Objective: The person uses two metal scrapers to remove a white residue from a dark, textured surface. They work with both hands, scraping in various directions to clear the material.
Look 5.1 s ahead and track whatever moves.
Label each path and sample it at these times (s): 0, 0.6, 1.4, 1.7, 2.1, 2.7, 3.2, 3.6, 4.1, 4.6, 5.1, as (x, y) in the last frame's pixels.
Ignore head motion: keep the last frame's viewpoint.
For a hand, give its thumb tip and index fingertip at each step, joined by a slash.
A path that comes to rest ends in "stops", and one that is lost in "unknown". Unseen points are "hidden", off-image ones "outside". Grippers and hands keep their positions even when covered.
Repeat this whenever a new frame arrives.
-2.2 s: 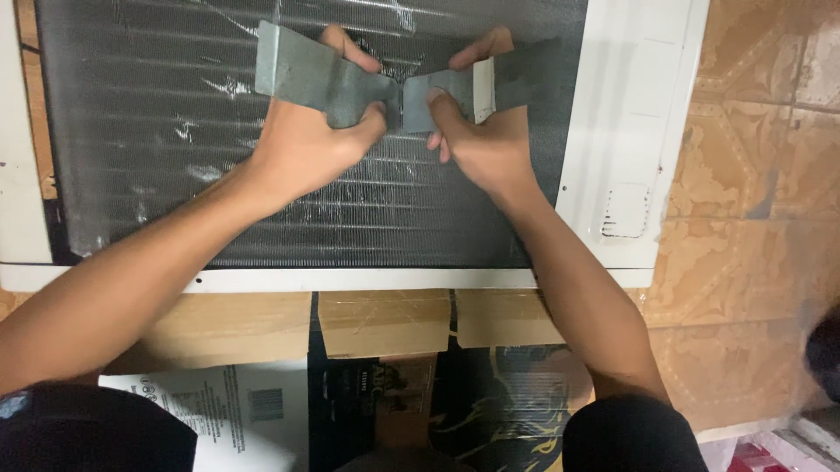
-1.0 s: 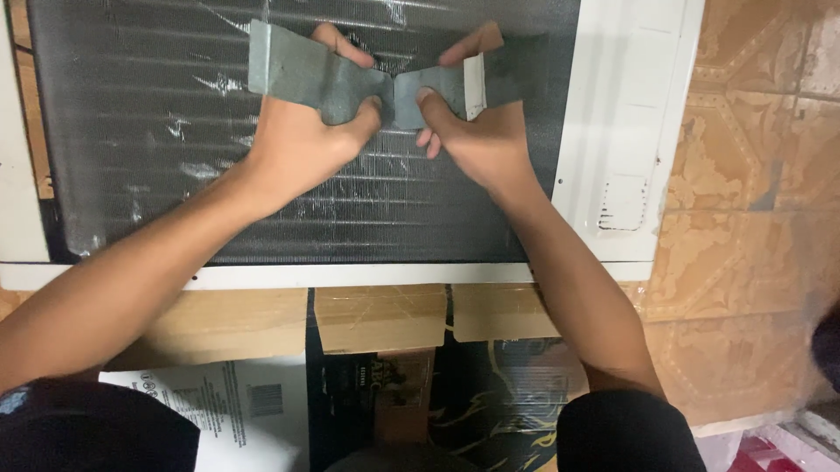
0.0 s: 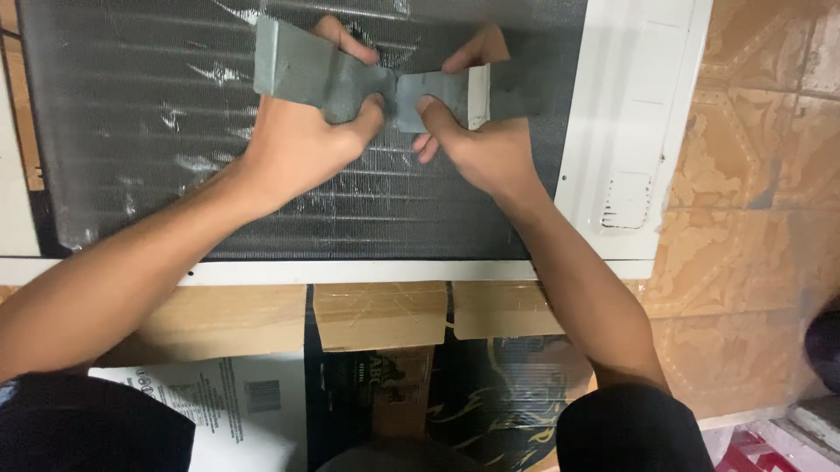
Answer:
plain gray metal scraper: (323, 73) (324, 78) (324, 77) (324, 78) (324, 74) (327, 81) (327, 84) (331, 97) (332, 111) (332, 125) (326, 134)
metal scraper with white tape band: (478, 97) (484, 93) (485, 88) (480, 88) (481, 90) (481, 99) (480, 104) (479, 115) (476, 132) (474, 142) (468, 153)
left hand: (368, 101)/(365, 61) (367, 106)/(367, 71) (369, 105)/(365, 67) (370, 105)/(366, 69) (369, 103)/(365, 65) (367, 107)/(366, 72) (367, 111)/(366, 71) (372, 115)/(366, 82) (370, 130)/(366, 98) (371, 141)/(367, 109) (365, 147)/(361, 116)
right hand: (426, 103)/(453, 67) (432, 100)/(464, 65) (435, 95)/(463, 60) (431, 94)/(456, 63) (430, 97)/(460, 61) (428, 107)/(456, 69) (427, 113)/(454, 76) (426, 121)/(453, 86) (425, 137)/(451, 104) (421, 146)/(449, 115) (419, 157)/(447, 128)

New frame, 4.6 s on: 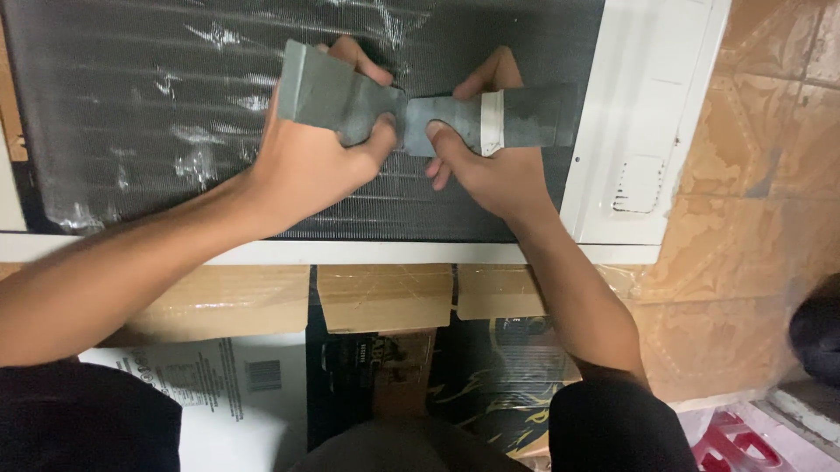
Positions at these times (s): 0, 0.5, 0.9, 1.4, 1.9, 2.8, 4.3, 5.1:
plain gray metal scraper: (340, 98) (334, 108) (342, 108) (352, 121) (345, 140) (260, 145) outside outside
metal scraper with white tape band: (491, 123) (484, 135) (481, 136) (487, 146) (475, 191) (561, 188) (558, 112) outside
left hand: (381, 118)/(379, 82) (374, 124)/(372, 90) (374, 127)/(375, 94) (380, 149)/(387, 115) (377, 173)/(367, 138) (339, 154)/(334, 122) outside outside
right hand: (434, 125)/(467, 92) (431, 137)/(464, 107) (431, 142)/(459, 112) (431, 143)/(443, 144) (422, 193)/(450, 165) (491, 165)/(519, 139) (406, 114)/(426, 20) outside

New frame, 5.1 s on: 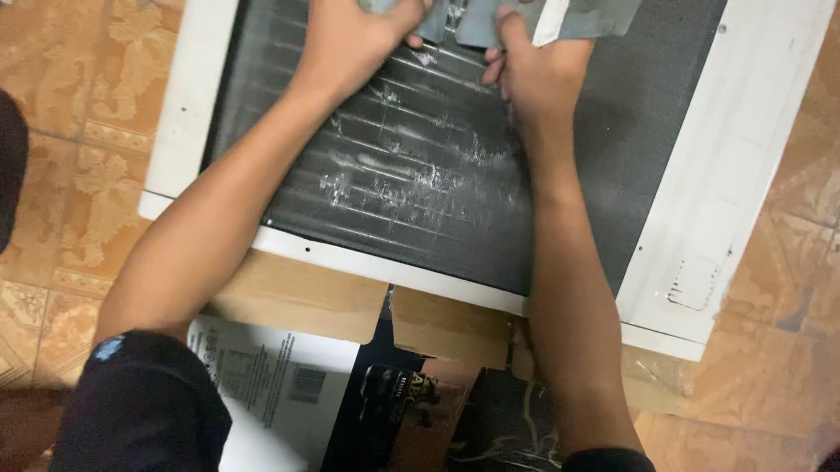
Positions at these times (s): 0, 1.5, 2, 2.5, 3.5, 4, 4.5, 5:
plain gray metal scraper: (394, 8) (425, 25) outside outside stops
metal scraper with white tape band: (549, 18) (492, 31) (530, 19) (531, 24) (534, 12) (536, 13) (513, 10) (531, 8)
left hand: (419, 2)/outside (417, 9)/(411, 18) outside outside/(409, 10) outside/(411, 5) outside/(414, 5) outside/(417, 16) outside
right hand: (506, 16)/(526, 7) (496, 16)/(490, 18) (501, 20)/(494, 16) (494, 29)/(502, 1) (502, 9)/outside (504, 7)/outside (489, 11)/(496, 13) (498, 11)/(493, 5)

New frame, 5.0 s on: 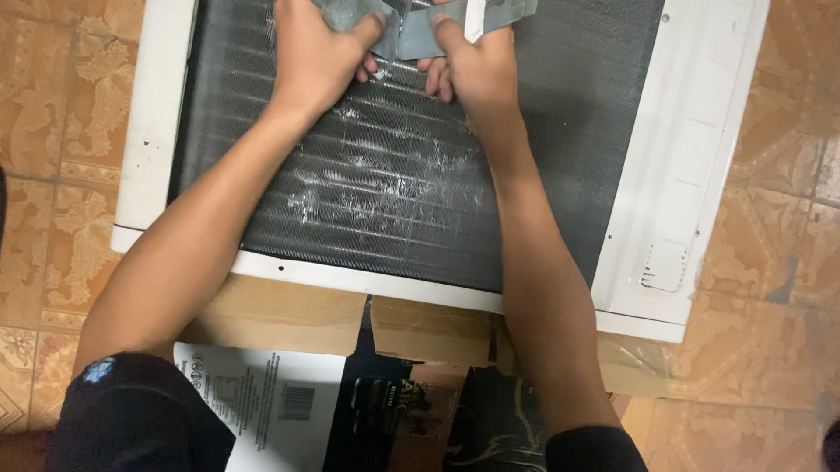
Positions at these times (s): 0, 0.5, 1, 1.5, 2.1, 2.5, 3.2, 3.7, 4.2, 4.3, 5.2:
plain gray metal scraper: (345, 10) (341, 10) (343, 14) (341, 17) (343, 23) (327, 38) (341, 47) (335, 47) (325, 43) (326, 43) outside
metal scraper with white tape band: (472, 18) (466, 24) (465, 22) (466, 27) (509, 25) (497, 32) (472, 46) (463, 47) (462, 42) (462, 43) (477, 11)
left hand: (375, 20)/(366, 13) (373, 24)/(368, 21) (371, 20)/(363, 12) (366, 27)/(362, 14) (343, 11)/(341, 20) (353, 33)/(347, 33) (350, 40)/(350, 48) (348, 36)/(349, 46) (339, 34)/(339, 44) (339, 35)/(338, 43) (331, 1)/outside
right hand: (441, 24)/(438, 20) (437, 32)/(439, 6) (435, 28)/(433, 18) (435, 37)/(430, 13) (474, 7)/(477, 1) (466, 15)/(471, 4) (441, 29)/(448, 12) (435, 28)/(442, 12) (433, 26)/(437, 7) (431, 26)/(429, 11) (452, 8)/(455, 12)

